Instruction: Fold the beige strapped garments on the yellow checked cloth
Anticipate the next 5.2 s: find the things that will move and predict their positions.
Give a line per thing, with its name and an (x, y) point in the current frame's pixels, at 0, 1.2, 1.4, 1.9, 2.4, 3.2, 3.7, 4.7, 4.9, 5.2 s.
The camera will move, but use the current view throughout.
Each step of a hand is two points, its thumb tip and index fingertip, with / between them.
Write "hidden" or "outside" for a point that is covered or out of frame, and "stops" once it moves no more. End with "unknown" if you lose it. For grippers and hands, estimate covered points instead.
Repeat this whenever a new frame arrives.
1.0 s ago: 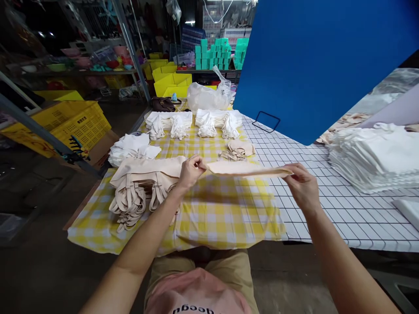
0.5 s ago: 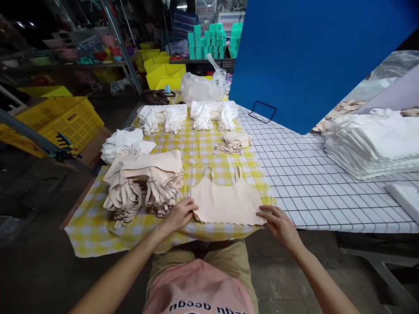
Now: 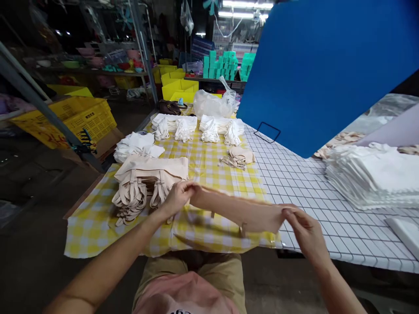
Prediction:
beige strapped camisole: (236, 212) (126, 150) (139, 160) (155, 170) (156, 167) (142, 171) stops
beige strapped camisole: (240, 155) (240, 155) (240, 155) (240, 155) (241, 156) (223, 195) (226, 172) (205, 190) (208, 191) (217, 205)
left hand: (196, 189)/(200, 194) (78, 121)/(91, 129) (108, 142)/(110, 148) (129, 158)/(131, 163) (129, 157)/(122, 153) (211, 195)/(207, 183) (212, 156)/(208, 162) (216, 167)/(211, 171) (198, 167)/(196, 168) (186, 187)/(182, 188)
right hand: (283, 211)/(276, 211) (189, 120)/(200, 139) (178, 139)/(182, 149) (185, 158)/(185, 165) (221, 158)/(223, 155) (221, 203)/(219, 202) (243, 165)/(241, 164) (216, 169)/(205, 168) (224, 188)/(222, 191) (255, 199)/(258, 206)

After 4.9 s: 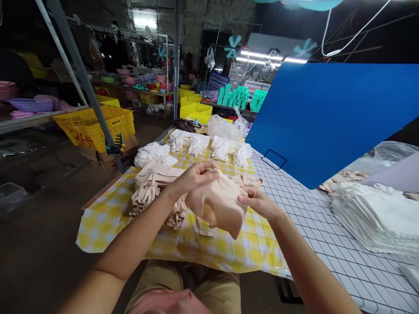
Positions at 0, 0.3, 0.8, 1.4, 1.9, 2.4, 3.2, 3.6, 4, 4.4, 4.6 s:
beige strapped camisole: (219, 201) (227, 225) (242, 233) (230, 230) (242, 219) (272, 212) (291, 263) (228, 222) (233, 212) stops
left hand: (221, 174)/(216, 177) (206, 191)/(200, 193) (203, 200)/(196, 204) (231, 208)/(222, 211) (248, 206)/(234, 208) (221, 199)/(215, 201) (217, 198)/(214, 200) (209, 202)/(212, 205) (210, 198)/(213, 188) (217, 215)/(217, 204) (210, 202)/(209, 196)
right hand: (237, 198)/(233, 202) (263, 212)/(265, 220) (283, 210)/(282, 217) (227, 207)/(230, 211) (245, 204)/(246, 208) (323, 197)/(329, 211) unknown

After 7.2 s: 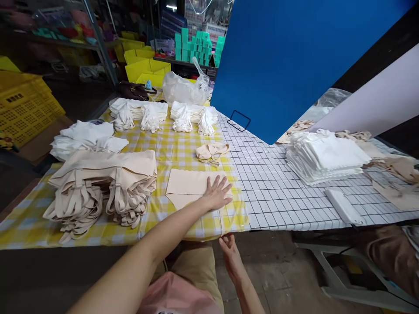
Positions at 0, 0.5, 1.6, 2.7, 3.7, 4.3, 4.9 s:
left hand: (232, 199)/(231, 184) (233, 199)/(232, 184) (237, 201)/(238, 213) (215, 189)/(212, 192) (214, 188)/(213, 191) (215, 190)/(213, 191) (205, 202)/(212, 197)
right hand: (221, 239)/(219, 235) (255, 249)/(251, 249) (234, 202)/(228, 202) (215, 186)/(215, 189) (223, 191)/(217, 191) (219, 191)/(216, 188) (229, 224)/(228, 214)

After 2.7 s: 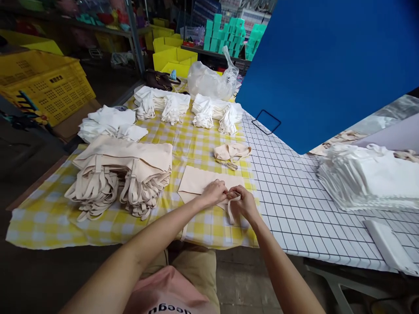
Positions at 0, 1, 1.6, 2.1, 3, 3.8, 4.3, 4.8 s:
left hand: (230, 195)/(225, 197) (228, 194)/(226, 196) (229, 197)/(227, 197) (217, 208)/(225, 203) (189, 223)/(195, 208) (194, 213)/(200, 212) (193, 209)/(195, 217) (193, 211)/(193, 219)
right hand: (231, 193)/(230, 195) (238, 199)/(232, 198) (235, 199)/(231, 195) (241, 238)/(241, 226) unknown

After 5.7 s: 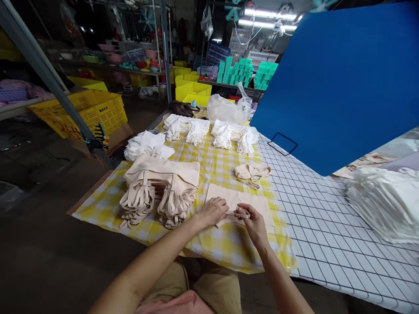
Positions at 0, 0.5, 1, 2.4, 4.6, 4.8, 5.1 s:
beige strapped camisole: (238, 205) (239, 210) (239, 207) (239, 207) (238, 225) (239, 230) (246, 230)
left hand: (226, 214)/(227, 212) (219, 206)/(228, 208) (227, 209)/(226, 211) (227, 207)/(226, 209) unknown
right hand: (237, 209)/(237, 207) (235, 227)/(231, 229) (234, 215)/(232, 216) (230, 204)/(228, 206) (278, 247)/(272, 246) (278, 255)/(270, 250) (292, 250)/(284, 247)

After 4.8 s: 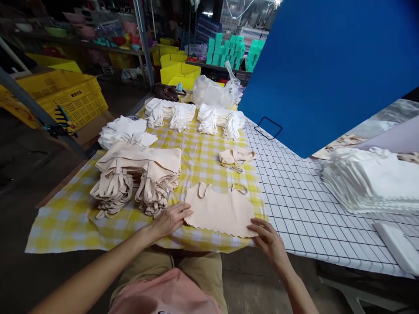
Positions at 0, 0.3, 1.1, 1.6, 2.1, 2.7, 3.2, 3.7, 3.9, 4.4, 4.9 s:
beige strapped camisole: (219, 212) (224, 211) (218, 207) (229, 180) (216, 104) (106, 111) (150, 161) (156, 161) (149, 160) (139, 158) (139, 158)
left hand: (181, 218)/(193, 219) (183, 207)/(193, 208) (196, 185)/(194, 186) (197, 161)/(193, 166) (144, 61)/(143, 75) outside (114, 141)/(109, 147) (121, 143)/(117, 143) (107, 138)/(97, 129) (211, 183)/(210, 183) (213, 173)/(211, 177)
right hand: (254, 232)/(248, 228) (265, 226)/(259, 224) (247, 193)/(250, 203) (267, 176)/(267, 183) (289, 55)/(287, 83) (109, 18)/(161, 76) (171, 148)/(177, 157) (180, 152)/(181, 153) (210, 156)/(212, 151) (226, 157)/(223, 161) (229, 156)/(227, 159)

